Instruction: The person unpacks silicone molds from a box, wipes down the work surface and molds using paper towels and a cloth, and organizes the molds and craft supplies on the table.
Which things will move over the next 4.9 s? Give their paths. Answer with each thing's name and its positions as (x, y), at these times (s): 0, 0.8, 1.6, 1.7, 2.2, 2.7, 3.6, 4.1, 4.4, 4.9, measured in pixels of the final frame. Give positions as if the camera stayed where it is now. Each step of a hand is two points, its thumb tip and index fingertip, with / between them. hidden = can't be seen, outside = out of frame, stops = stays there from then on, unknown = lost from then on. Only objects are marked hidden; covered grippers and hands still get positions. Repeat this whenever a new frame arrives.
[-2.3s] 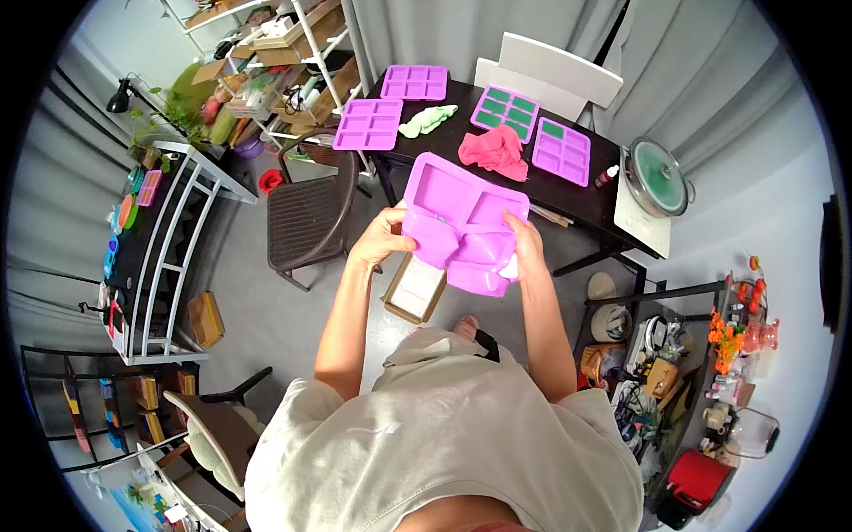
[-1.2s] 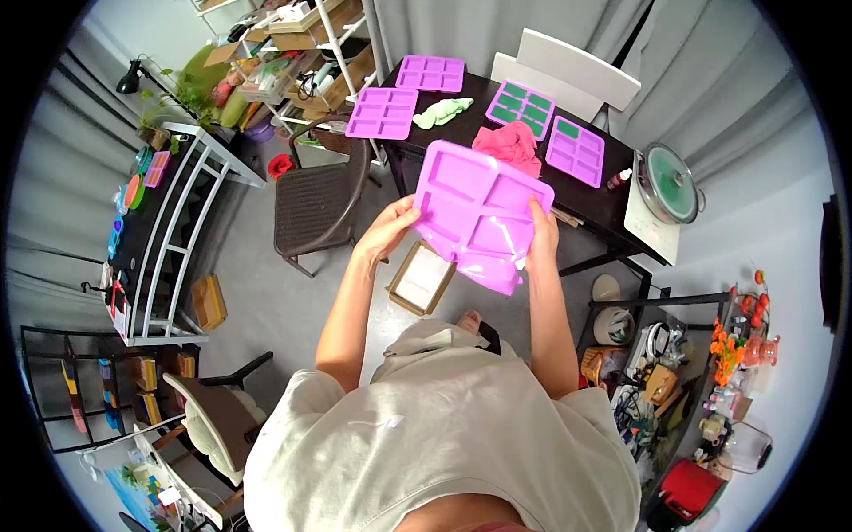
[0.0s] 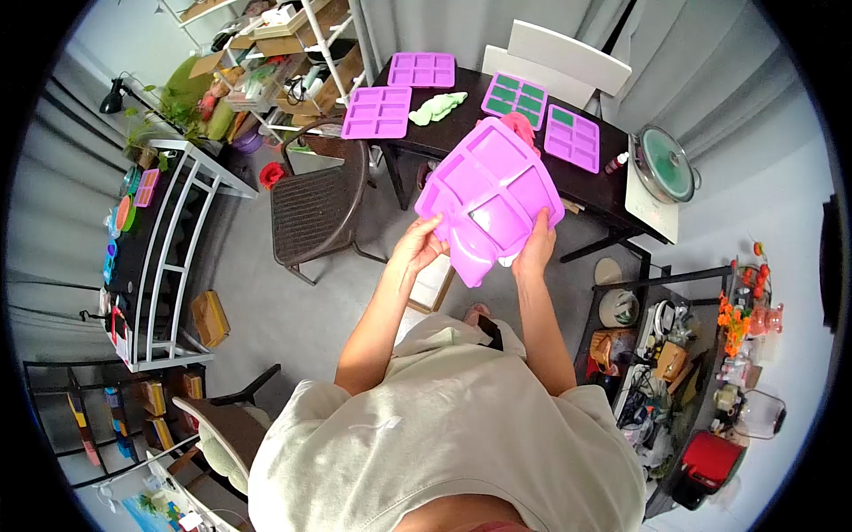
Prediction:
empty purple silicone mold: (490, 199) (533, 161) (568, 163) (573, 160) (581, 176) (583, 182) (576, 175) (576, 149) (555, 114) (511, 103)
purple mold with six green soaps: (514, 98) (514, 98) (514, 98) (514, 98) (514, 98) (516, 100) (523, 93) (516, 85) (499, 75) (479, 92)
pink cloth: (519, 128) (519, 128) (519, 128) (519, 128) (520, 99) (574, 33) stops
white paper towel: (507, 261) (555, 211) (568, 204) (569, 202) (582, 221) (580, 227) (581, 221) (582, 195) (562, 153) (524, 148)
left hand: (444, 216)/(447, 203) (516, 170)/(512, 164) (541, 170)/(527, 162) (545, 162)/(530, 154) (467, 122)/(462, 118) (502, 118)/(503, 126) (507, 97)/(505, 99) (493, 84)/(496, 84) (467, 79)/(469, 77) (435, 113)/(439, 107)
right hand: (546, 206)/(534, 199) (578, 187)/(573, 186) (593, 190)/(581, 187) (594, 191)/(581, 187) (601, 205)/(590, 199) (601, 211)/(589, 205) (598, 200)/(583, 198) (599, 173)/(586, 170) (577, 133)/(563, 130) (531, 124)/(519, 131)

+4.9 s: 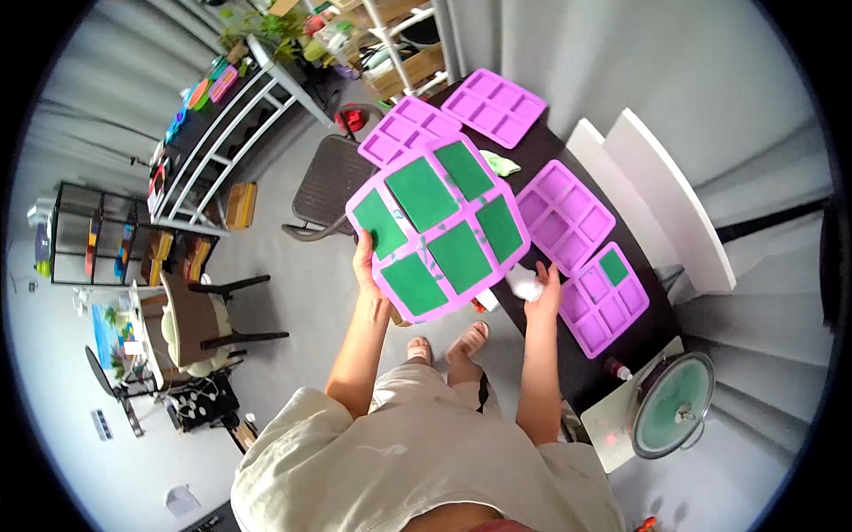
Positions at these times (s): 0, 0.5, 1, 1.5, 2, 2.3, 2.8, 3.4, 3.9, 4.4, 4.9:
purple mold with six green soaps: (438, 226) (332, 319) (210, 332) (176, 262) (165, 182) (169, 157) (175, 139) (177, 138) stops
white paper towel: (524, 282) hidden hidden hidden (187, 177) (188, 150) (192, 122) (189, 120) (186, 124) (196, 139) (209, 163)
left hand: (358, 232)/(389, 214) (274, 309)/(301, 301) (185, 339)/(196, 325) (165, 275)/(164, 264) (149, 201)/(152, 188) (152, 176)/(161, 162) (161, 158)/(169, 148) (168, 154)/(175, 147) (178, 149)/(185, 148) (187, 143)/(189, 142) (213, 140)/(217, 141)
right hand: (554, 261)/(540, 256) (386, 283)/(362, 281) (218, 293)/(212, 301) (184, 225)/(179, 233) (182, 146)/(180, 161) (182, 135)/(184, 140) (183, 118)/(186, 122) (179, 122)/(183, 123) (187, 121)/(186, 118) (199, 139)/(198, 137) (210, 172)/(210, 165)

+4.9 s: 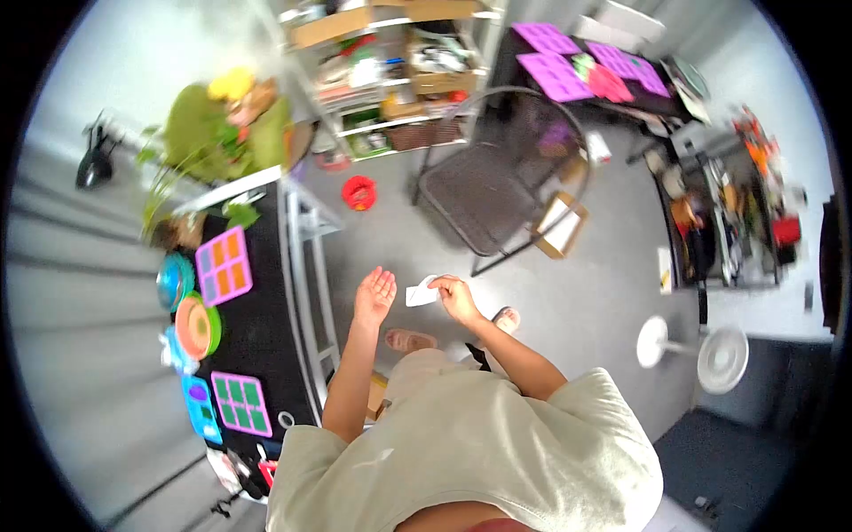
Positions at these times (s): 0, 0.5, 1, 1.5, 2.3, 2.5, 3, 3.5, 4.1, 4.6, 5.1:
small red bottle with white cap: hidden hidden (672, 88) (672, 88) (672, 88) (672, 88) (673, 88) (650, 85) (636, 87) stops
white paper towel: (422, 291) (627, 274) (682, 243) (711, 200) (708, 135) (687, 113) (676, 107) (674, 100) (652, 69) (665, 89) (675, 106)
left hand: (375, 272)/(381, 269) (622, 250)/(610, 253) (683, 226)/(679, 223) (715, 201)/(711, 200) (692, 128)/(689, 127) (685, 109)/(679, 105) (676, 91)/(671, 83) (652, 87)/(647, 83) (640, 89)/(632, 85) (659, 91)/(655, 94) (654, 90)/(654, 90)
right hand: (444, 289)/(432, 286) (640, 269)/(639, 259) (688, 263)/(686, 257) (716, 204)/(713, 199) (709, 139)/(710, 134) (688, 118)/(688, 112) (677, 111)/(675, 106) (674, 106)/(671, 97) (649, 67)/(647, 64) (664, 94)/(660, 83) (677, 114)/(673, 104)

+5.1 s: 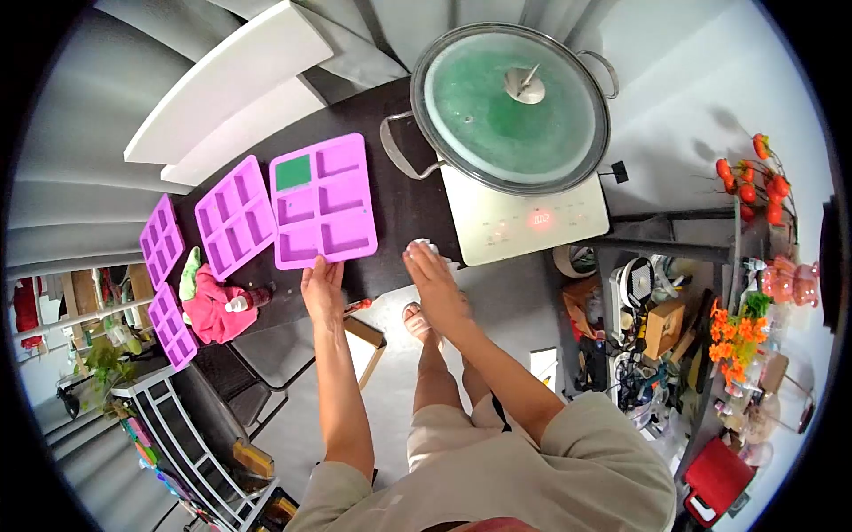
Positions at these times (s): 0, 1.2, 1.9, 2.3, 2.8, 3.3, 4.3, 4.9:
purple mold with one green soap: (322, 201) (339, 296) (336, 296) (336, 293) (337, 274) (343, 227) (345, 181) (339, 183)
white paper towel: (425, 251) (350, 185) (361, 182) (384, 202) (392, 140) (431, 256) (308, 282) (293, 274)
left hand: (318, 256)/(323, 252) (335, 354)/(336, 343) (332, 350)/(333, 346) (334, 349)/(334, 344) (347, 330)/(350, 328) (370, 263)/(381, 265) (358, 229)/(369, 238) (257, 296)/(240, 300)
right hand: (423, 279)/(409, 252) (358, 197)/(331, 201) (365, 199)/(341, 190) (385, 220)/(361, 208) (389, 158)/(373, 138) (430, 282)/(411, 253) (317, 306)/(299, 288) (291, 291)/(272, 273)

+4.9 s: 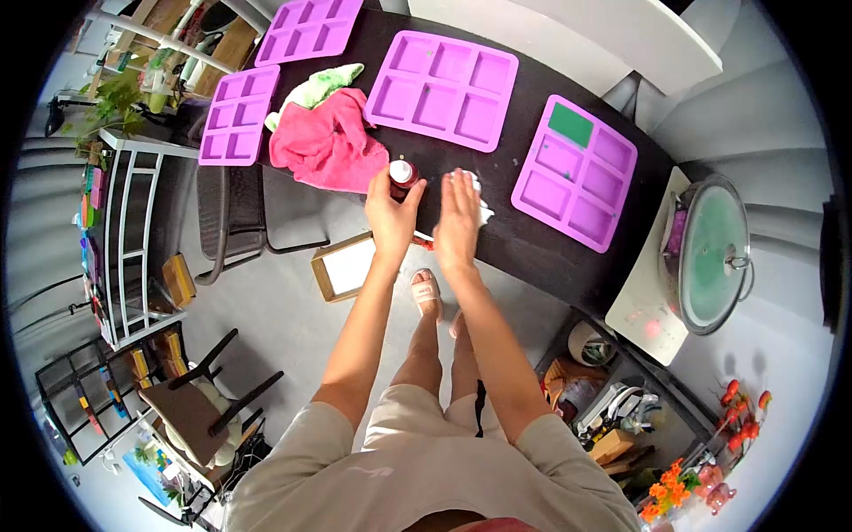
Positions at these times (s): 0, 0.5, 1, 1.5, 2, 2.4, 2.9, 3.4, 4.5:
pink cloth: (329, 142) (329, 142) (329, 142) (329, 142) (316, 141) (296, 145) (290, 141) stops
small red bottle with white cap: (402, 177) (331, 60) (349, 39) (375, 32) stops
white paper towel: (471, 197) (460, 204) (486, 206) (432, 174) (492, 220) (402, 180) (523, 246) (433, 199) (542, 263)
left hand: (419, 183)/(394, 168) (354, 68)/(339, 66) (371, 47)/(353, 41) (381, 50)/(360, 37) (334, 150)/(334, 127) (307, 147)/(307, 125) (327, 154)/(316, 124) (361, 170)/(345, 147) (363, 170)/(346, 147)
right hand: (451, 208)/(450, 175) (444, 222)/(435, 197) (466, 222)/(464, 182) (411, 192)/(406, 169) (472, 237)/(467, 201) (382, 197)/(375, 173) (501, 256)/(499, 227) (406, 215)/(403, 192) (516, 263)/(529, 235)

